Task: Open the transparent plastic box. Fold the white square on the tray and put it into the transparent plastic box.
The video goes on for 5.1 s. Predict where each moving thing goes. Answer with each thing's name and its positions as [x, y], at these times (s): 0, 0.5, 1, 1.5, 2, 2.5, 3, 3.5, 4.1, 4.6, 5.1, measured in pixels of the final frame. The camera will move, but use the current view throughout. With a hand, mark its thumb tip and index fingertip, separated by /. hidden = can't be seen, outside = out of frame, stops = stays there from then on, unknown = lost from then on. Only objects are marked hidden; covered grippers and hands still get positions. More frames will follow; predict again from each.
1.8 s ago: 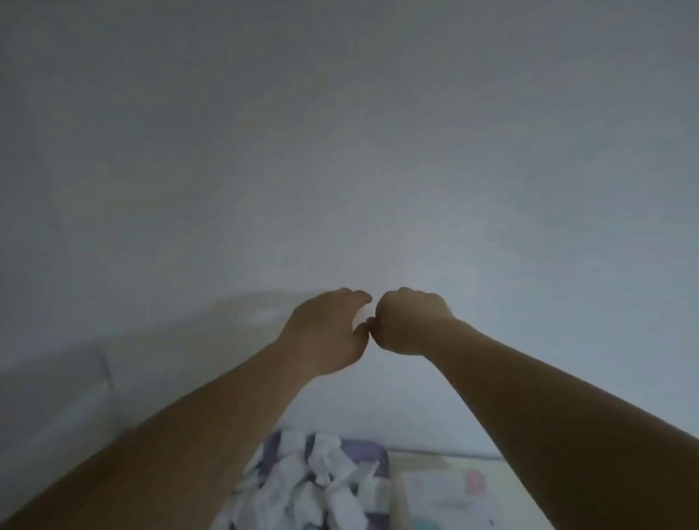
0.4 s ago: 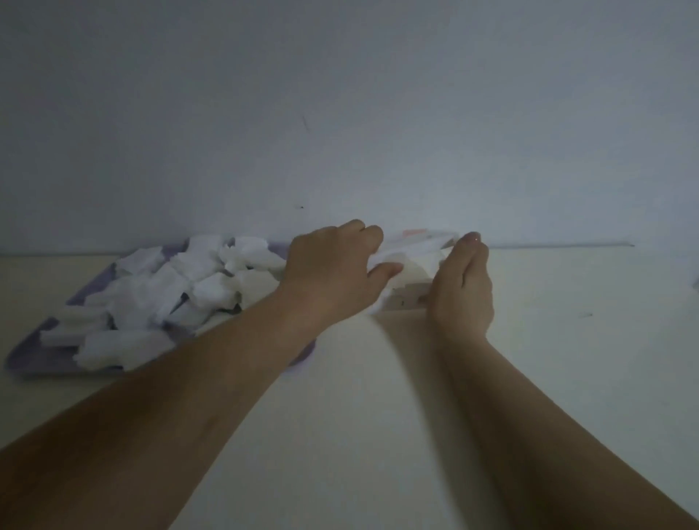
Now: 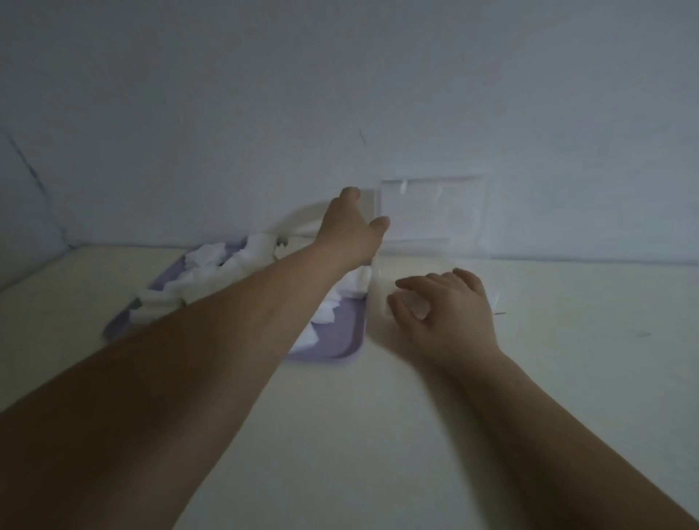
transparent plastic box with hinged lid: [434, 245] [453, 248] stops
stack of white cotton squares: [331, 295] [331, 295] [331, 295] [321, 294] [325, 290] [323, 296] [326, 272] [355, 320] [358, 320] [357, 314] [364, 316]
left hand: [388, 219]/[359, 190] [384, 257]/[393, 253] [280, 334]/[289, 317] [284, 313]/[299, 304] [293, 315]/[300, 296] [304, 313]/[297, 276] [276, 276]/[275, 259] [335, 344]/[336, 331] [342, 328]/[337, 317] [345, 321]/[330, 311] [330, 318]/[342, 311]
right hand: [402, 300]/[403, 292] [411, 292]/[420, 293] [318, 345]/[314, 335] [318, 321]/[312, 282] [333, 301]/[317, 279] [327, 306]/[320, 278] [359, 258]/[359, 239] [356, 317]/[353, 299] [368, 314]/[363, 299] [355, 323]/[351, 296] [367, 329]/[362, 298]

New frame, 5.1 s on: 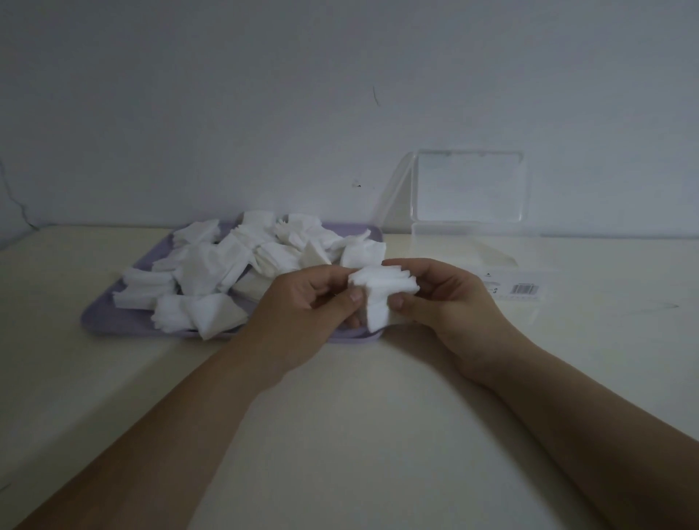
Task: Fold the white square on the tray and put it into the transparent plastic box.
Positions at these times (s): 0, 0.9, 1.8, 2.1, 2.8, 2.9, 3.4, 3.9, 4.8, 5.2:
stack of white cotton squares: [382, 294] [378, 295] [383, 294] [382, 298] [384, 299] [380, 297] [377, 292] [374, 290] [365, 287] [382, 291]
left hand: [355, 293]/[369, 285] [352, 282]/[366, 282] [365, 313]/[362, 269] [363, 305]/[365, 300] [371, 309]/[361, 306] [370, 303]/[362, 301] [370, 312]/[359, 266] [370, 298]/[372, 269] [362, 295]/[360, 266] [326, 273]/[336, 253]
right hand: [394, 304]/[387, 271] [395, 286]/[391, 279] [411, 274]/[408, 281] [403, 279]/[397, 284] [407, 277]/[397, 278] [399, 283]/[389, 281] [389, 304]/[381, 284] [392, 311]/[386, 251] [391, 322]/[361, 265] [383, 296]/[380, 277]

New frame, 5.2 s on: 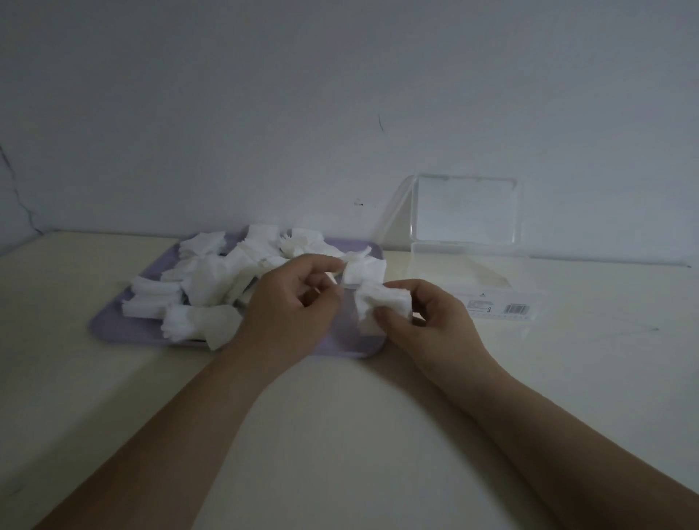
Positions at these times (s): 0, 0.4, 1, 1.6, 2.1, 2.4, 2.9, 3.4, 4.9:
stack of white cotton squares: [383, 308] [369, 286] [376, 283] [352, 295] [353, 296] [348, 290] [352, 300] [345, 301] [441, 277]
left hand: [331, 289]/[341, 271] [302, 286]/[306, 278] [301, 259]/[299, 248] [337, 307]/[338, 286] [335, 300]/[332, 297] [337, 296]/[330, 295] [347, 323]/[340, 301] [346, 311]/[336, 306] [422, 302]/[428, 265]
right hand: [384, 313]/[381, 294] [367, 287]/[373, 277] [376, 285]/[382, 275] [357, 300]/[362, 282] [364, 294]/[358, 280] [352, 294]/[351, 282] [375, 328]/[354, 276] [358, 315]/[351, 261] [438, 269]/[445, 254]

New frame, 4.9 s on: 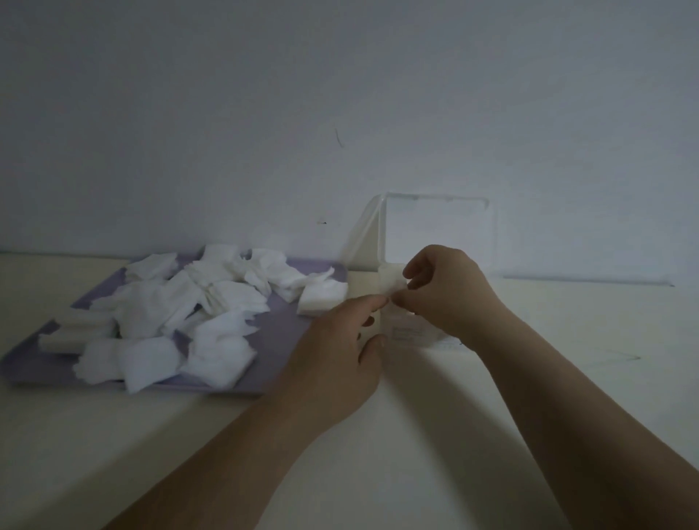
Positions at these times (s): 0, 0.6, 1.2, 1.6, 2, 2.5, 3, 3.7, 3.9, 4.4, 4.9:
stack of white cotton squares: [402, 304] [397, 295] [393, 287] stops
stack of white cotton squares: [322, 297] [316, 299] [309, 301] [299, 326] [298, 327] [274, 325] [275, 346] [269, 341] [274, 329] [268, 333] [275, 344]
left hand: [378, 333]/[385, 292] [330, 313]/[338, 318] [236, 342]/[232, 346] [233, 331]/[221, 315] [237, 341]/[228, 296] [240, 327]/[230, 313] [265, 351]/[257, 325] [263, 344]/[254, 310] [248, 334]/[245, 301] [246, 330]/[249, 296] [269, 344]/[255, 303]
right hand: [398, 295]/[407, 279] [352, 273]/[329, 258] [305, 329]/[312, 308] [304, 318]/[310, 308] [292, 327]/[293, 282] [301, 329]/[306, 299] [307, 340]/[287, 317] [286, 337]/[283, 313] [292, 330]/[291, 305] [303, 319]/[302, 299] [296, 329]/[283, 311]

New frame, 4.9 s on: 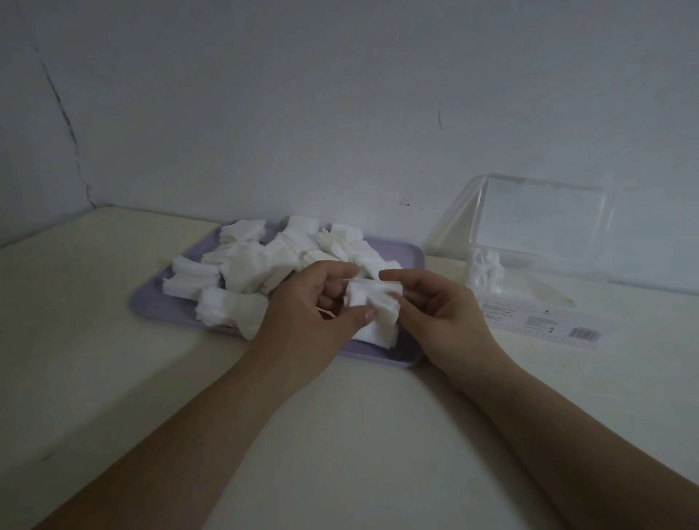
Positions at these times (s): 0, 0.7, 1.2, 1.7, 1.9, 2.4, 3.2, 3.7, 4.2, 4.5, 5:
left hand: [371, 310]/[360, 271] [373, 308]/[357, 306] [371, 304]/[353, 300] [368, 303]/[357, 302] [373, 311]/[358, 291] [365, 326]/[351, 272] [364, 305]/[369, 295] [362, 300]/[367, 299] [334, 270]/[337, 274] [321, 262]/[317, 257] [361, 317]/[363, 308]
right hand: [392, 300]/[384, 281] [398, 292]/[394, 280] [399, 290]/[395, 282] [388, 294]/[387, 279] [379, 316]/[385, 292] [384, 325]/[361, 276] [379, 321]/[368, 284] [377, 305]/[361, 293] [377, 307]/[368, 299] [374, 337]/[369, 296] [397, 324]/[379, 279]

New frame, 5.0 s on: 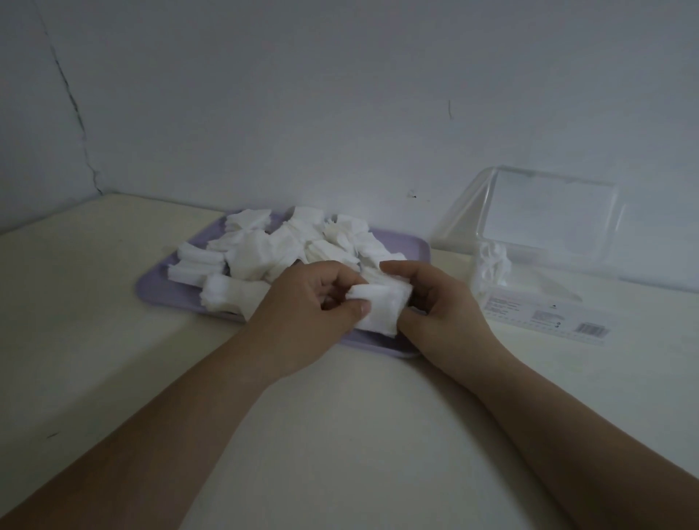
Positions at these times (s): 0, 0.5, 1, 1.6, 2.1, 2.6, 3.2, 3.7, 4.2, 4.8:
stack of white cotton squares: [378, 305] [379, 303] [379, 299] [379, 285] [449, 230] [575, 232] [528, 260] [522, 264] [529, 267] [529, 267]
left hand: [366, 307]/[368, 297] [368, 311]/[368, 302] [374, 319]/[370, 296] [367, 294]/[361, 259] [422, 235]/[417, 194] [516, 223]/[504, 204] [507, 269]/[500, 267] [502, 270]/[497, 271] [496, 244]/[496, 248] [344, 307]/[334, 288]
right hand: [402, 315]/[384, 269] [396, 298]/[382, 271] [405, 322]/[376, 272] [380, 299]/[383, 261] [447, 233]/[452, 207] [571, 230]/[577, 246] [518, 284]/[549, 257] [507, 278]/[531, 268] [534, 214]/[524, 197] [388, 315]/[381, 306]

